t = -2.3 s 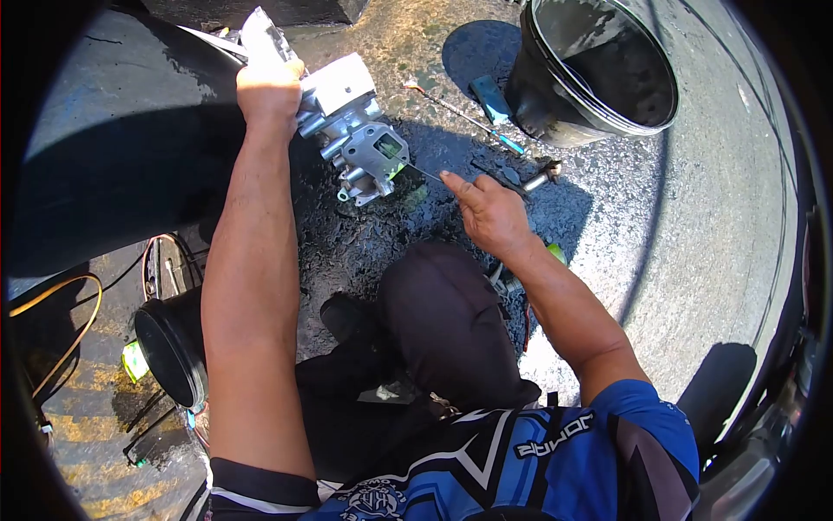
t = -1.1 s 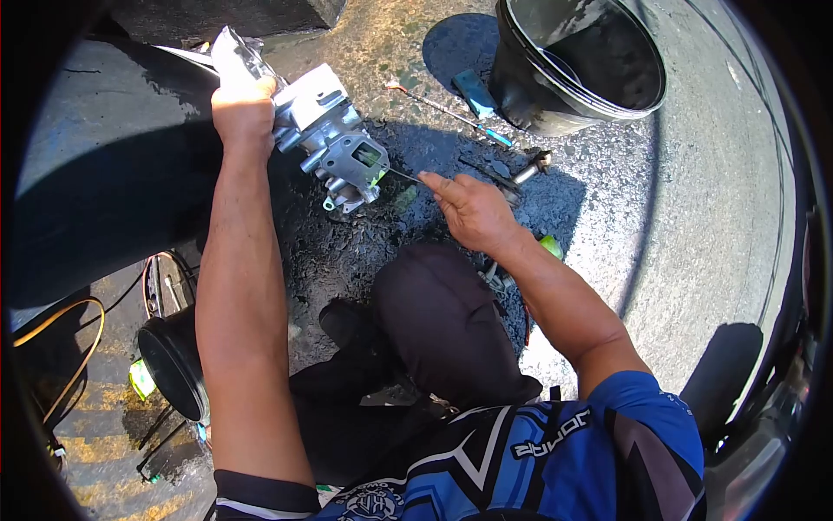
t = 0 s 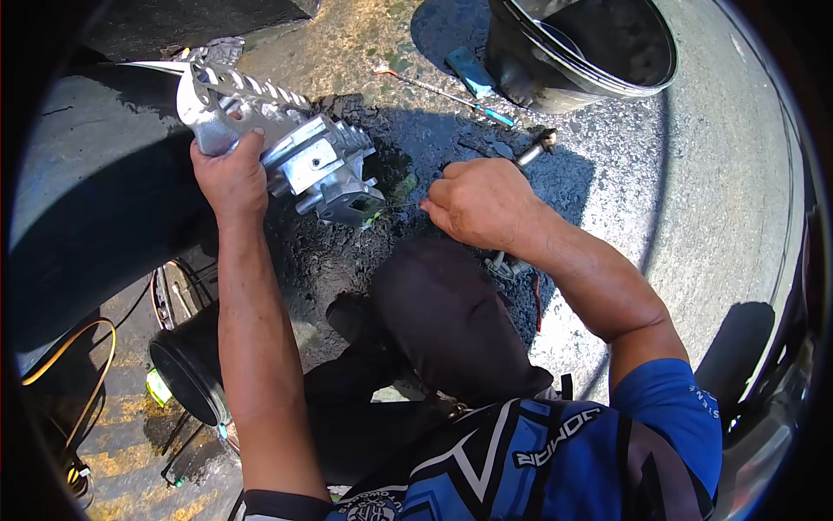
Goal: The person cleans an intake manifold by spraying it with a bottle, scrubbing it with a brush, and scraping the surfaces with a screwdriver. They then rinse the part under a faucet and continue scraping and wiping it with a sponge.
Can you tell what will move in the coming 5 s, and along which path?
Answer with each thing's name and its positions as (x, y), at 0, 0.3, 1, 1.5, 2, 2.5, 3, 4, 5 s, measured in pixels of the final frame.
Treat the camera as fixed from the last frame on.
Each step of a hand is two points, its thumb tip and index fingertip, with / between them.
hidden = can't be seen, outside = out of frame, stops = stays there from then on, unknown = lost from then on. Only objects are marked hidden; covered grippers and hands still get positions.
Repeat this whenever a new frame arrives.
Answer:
silver aluminum intake manifold: (289, 146) (290, 145) (294, 179) (295, 170) (289, 165) (263, 179) (268, 225) (254, 207) (253, 215)
thin metal scraping rod: (419, 203) (415, 203) (433, 230) (435, 224) (475, 213) hidden hidden hidden hidden
left hand: (255, 126)/(234, 114) (257, 131)/(234, 114) (267, 189)/(232, 175) (271, 171)/(230, 160) (261, 161)/(228, 150) (225, 179)/(205, 164) (235, 255)/(217, 251) (196, 228)/(209, 228) (226, 249)/(230, 238)
right hand: (432, 209)/(452, 204) (428, 207)/(455, 210) (440, 233)/(464, 242) (450, 230)/(472, 242) (494, 218)/(513, 223) (508, 237)/(517, 234) (460, 208)/(464, 197) (333, 187)/(350, 158) (281, 170)/(294, 173)

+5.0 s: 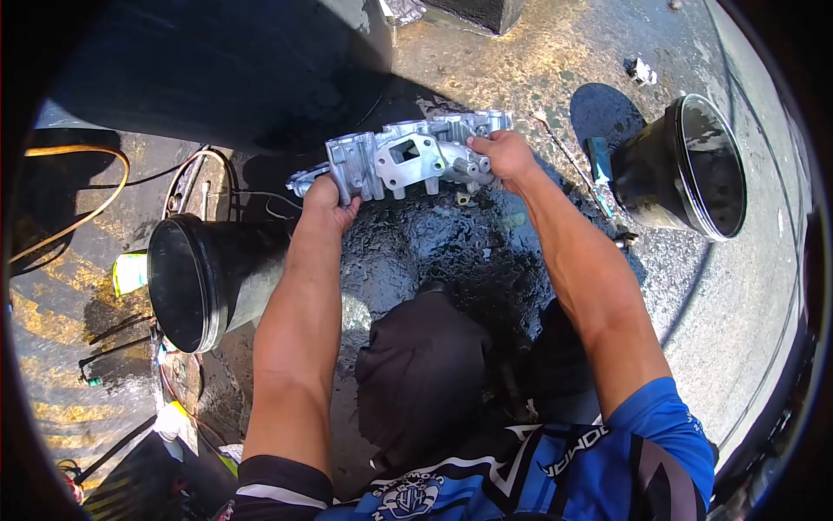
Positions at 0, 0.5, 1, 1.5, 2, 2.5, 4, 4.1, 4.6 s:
silver aluminum intake manifold: (401, 159) (427, 167) (453, 155) (476, 147) (468, 148) (474, 150) (487, 150) (493, 149) (500, 156)
long brush with blue handle: (575, 165) (575, 165) (575, 165) (574, 165) (589, 207) (559, 250) (630, 254) (648, 294) (648, 294)
green spray bottle: (614, 316) (614, 316) (614, 316) (614, 316) (614, 316) (614, 316) (614, 316) (614, 316) (633, 329)
left hand: (339, 173)/(350, 166) (360, 190)/(370, 210) (408, 135)/(379, 123) (468, 109)/(441, 81) (456, 107)/(424, 83) (462, 116)/(434, 87) (479, 106)/(459, 77) (488, 111)/(468, 79) (499, 122)/(471, 88)
right hand: (466, 141)/(470, 151) (507, 147)/(508, 157) (506, 144)/(511, 160) (598, 216)/(607, 205) (612, 251)/(618, 261) (564, 279)/(565, 278) (573, 334)/(575, 310) (566, 348)/(564, 331) (581, 329)/(585, 299)

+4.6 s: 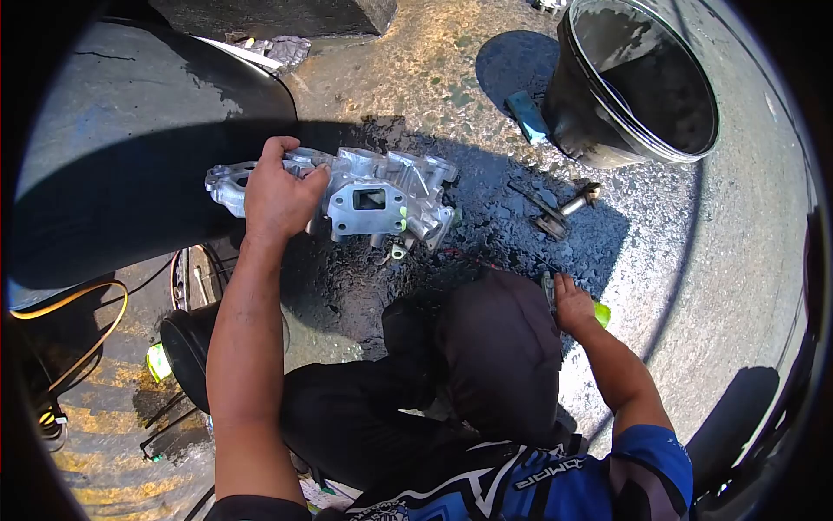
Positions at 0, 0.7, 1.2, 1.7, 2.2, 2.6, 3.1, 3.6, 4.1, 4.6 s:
silver aluminum intake manifold: (345, 195) (346, 193) (349, 194) (345, 207) (336, 225) (335, 227) (328, 224) (313, 237) (300, 242) (293, 233)
long brush with blue handle: (540, 299) (540, 299) (540, 299) (540, 299) (540, 299) (540, 299) (540, 299) (452, 321) (391, 340) (372, 272)
green spray bottle: (592, 313) (537, 259) (540, 257) (528, 257) (491, 282) (491, 282) (604, 312) hidden hidden hidden
left hand: (323, 169)/(293, 148) (333, 165)/(299, 143) (332, 171)/(300, 148) (325, 191)/(291, 171) (321, 221)/(286, 205) (322, 220)/(287, 204) (300, 211)/(270, 195) (282, 227)/(257, 211) (274, 229)/(253, 211) (271, 220)/(254, 200)
right hand: (561, 309)/(558, 275) (456, 233)/(439, 206) (453, 241)/(443, 212) (440, 250)/(434, 222) (424, 269)/(412, 227) (423, 267)/(409, 225) (569, 308)/(563, 271) (539, 299)/(542, 287) (542, 294)/(559, 288) (487, 236)/(504, 231)

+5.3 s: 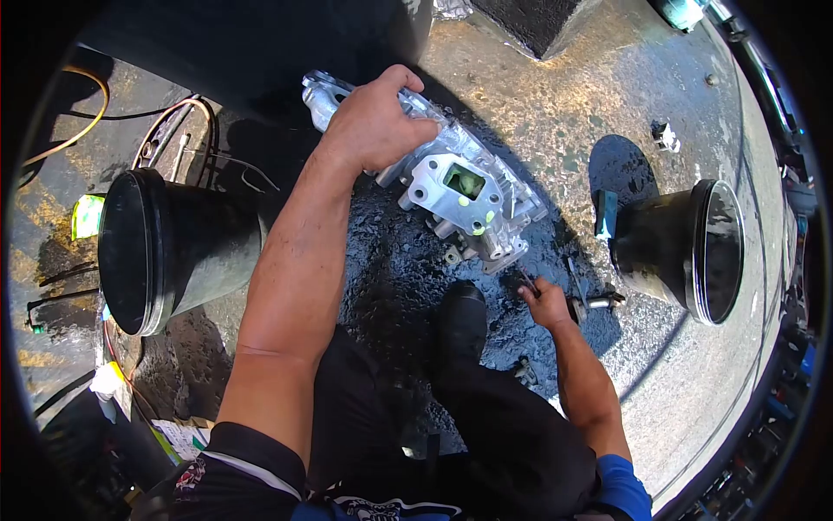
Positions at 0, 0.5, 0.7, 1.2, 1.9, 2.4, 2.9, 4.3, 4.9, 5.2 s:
silver aluminum intake manifold: (433, 167) (437, 177) (439, 174) (440, 172) (459, 185) (459, 192) (456, 181) (466, 185) (462, 188) (469, 184)
long brush with blue handle: (527, 280) (529, 285) (516, 272) (523, 284) (541, 281) (534, 284) (550, 279) (563, 282) (554, 274) (561, 276)
left hand: (428, 124)/(411, 85) (420, 130)/(403, 97) (432, 135)/(413, 98) (434, 135)/(414, 98) (449, 156)/(436, 115) (439, 171)/(438, 127) (453, 145)/(427, 107) (452, 154)/(430, 115) (456, 172)/(433, 132) (462, 155)/(433, 116)
right hand: (522, 291)/(533, 293) (513, 315)/(524, 315) (494, 287)/(502, 282) (505, 287)/(517, 296) (495, 291)/(506, 290) (493, 314)/(497, 307) (514, 283)/(523, 285) (523, 282)/(532, 287) (511, 284)/(524, 286) (525, 280)/(537, 279)

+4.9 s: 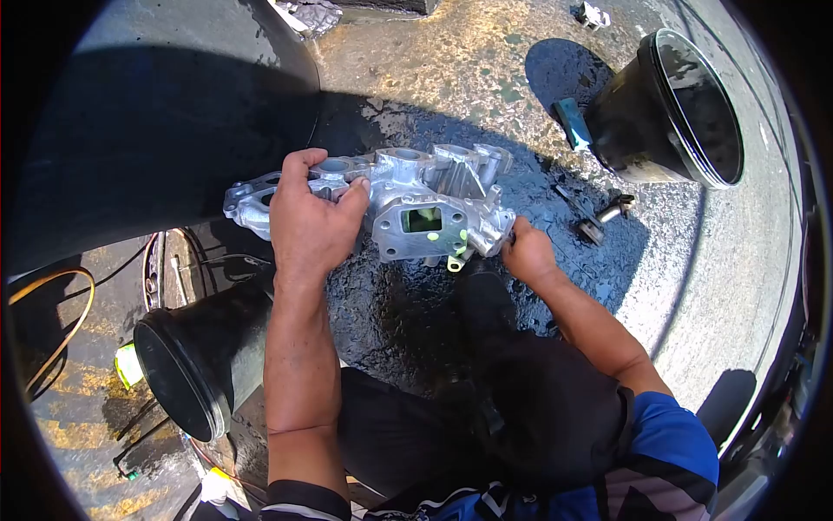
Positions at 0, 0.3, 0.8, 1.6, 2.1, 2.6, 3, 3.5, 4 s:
silver aluminum intake manifold: (380, 202) (383, 195) (386, 188) (385, 191) (368, 190) (372, 183) (406, 195) (415, 187) (405, 188)
long brush with blue handle: (510, 234) (519, 232) (518, 225) (506, 235) (496, 258) (498, 237) (500, 233) (500, 215) (507, 213)
left hand: (364, 193)/(327, 168) (358, 176)/(318, 155) (345, 167)/(307, 150) (352, 177)/(318, 154) (352, 181)/(322, 149) (349, 175)/(321, 146) (340, 174)/(314, 149) stops
right hand: (505, 244)/(519, 240) (517, 234)/(529, 227) (512, 215)/(527, 210) (503, 239)/(516, 234) (499, 272)/(500, 265) (497, 243)/(502, 239) (504, 234)/(517, 233) (499, 218)/(510, 215) (510, 212)/(521, 210)

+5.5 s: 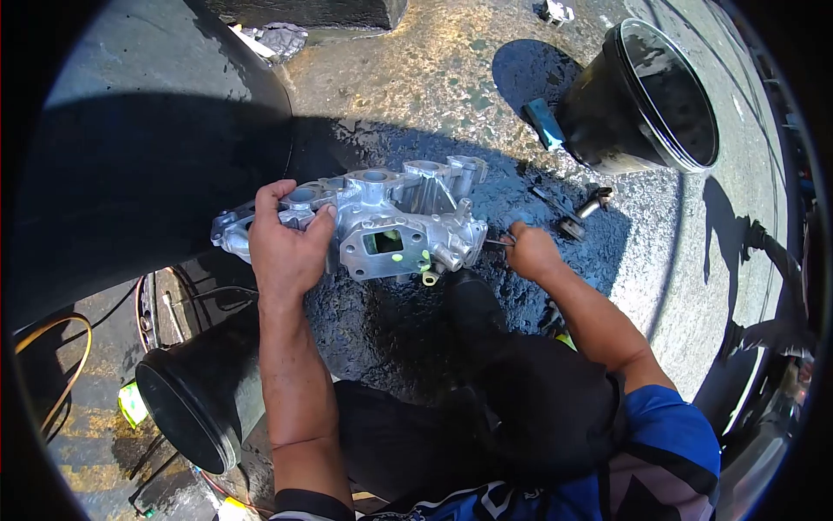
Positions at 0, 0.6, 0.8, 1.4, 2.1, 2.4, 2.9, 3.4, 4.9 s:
silver aluminum intake manifold: (358, 219) (358, 218) (360, 218) (360, 221) (362, 223) (360, 224) (355, 223) (357, 225) (379, 212)
long brush with blue handle: (497, 241) (497, 243) (496, 244) (496, 246) (490, 258) (477, 268) (483, 266) (489, 251) (500, 213)
left hand: (325, 205)/(290, 182) (329, 207)/(292, 191) (331, 205)/(293, 189) (330, 210)/(296, 187) (332, 222)/(300, 192) (334, 231)/(304, 196) (325, 229)/(298, 195) (333, 215)/(299, 190) (331, 195)/(293, 183)
right hand: (496, 235)/(510, 233) (486, 224)/(500, 215) (490, 222)/(504, 215) (497, 242)/(510, 238) (493, 268)/(500, 264) (488, 292)/(484, 283) (493, 278)/(493, 276) (485, 252)/(491, 243) (494, 217)/(507, 214)

